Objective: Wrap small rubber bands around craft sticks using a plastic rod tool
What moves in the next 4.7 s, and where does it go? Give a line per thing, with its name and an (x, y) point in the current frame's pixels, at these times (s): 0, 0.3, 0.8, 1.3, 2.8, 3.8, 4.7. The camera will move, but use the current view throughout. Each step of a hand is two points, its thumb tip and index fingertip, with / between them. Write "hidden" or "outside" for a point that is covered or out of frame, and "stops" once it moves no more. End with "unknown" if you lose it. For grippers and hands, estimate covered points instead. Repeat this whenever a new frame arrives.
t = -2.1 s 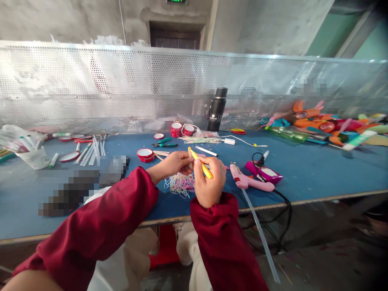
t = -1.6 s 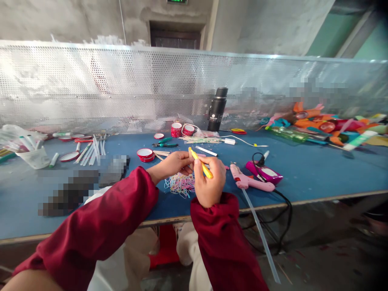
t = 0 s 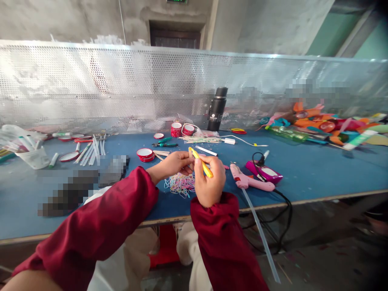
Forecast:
yellow plastic rod tool: (202, 162) (200, 163) (202, 162) (203, 162) (200, 162) (199, 159) (188, 166)
wooden craft stick with rubber bands: (190, 154) (190, 154) (190, 154) (190, 153) (187, 152) (185, 151) (175, 161)
left hand: (202, 160)/(196, 166) (202, 161)/(198, 166) (201, 160)/(197, 166) (202, 160)/(196, 166) (200, 157)/(192, 162) (196, 158)/(189, 163) (182, 166)/(180, 172)
right hand: (198, 160)/(197, 160) (196, 160)/(196, 160) (197, 159)/(197, 159) (198, 159)/(197, 159) (197, 157)/(196, 159) (196, 156)/(196, 157) (186, 163)/(186, 165)

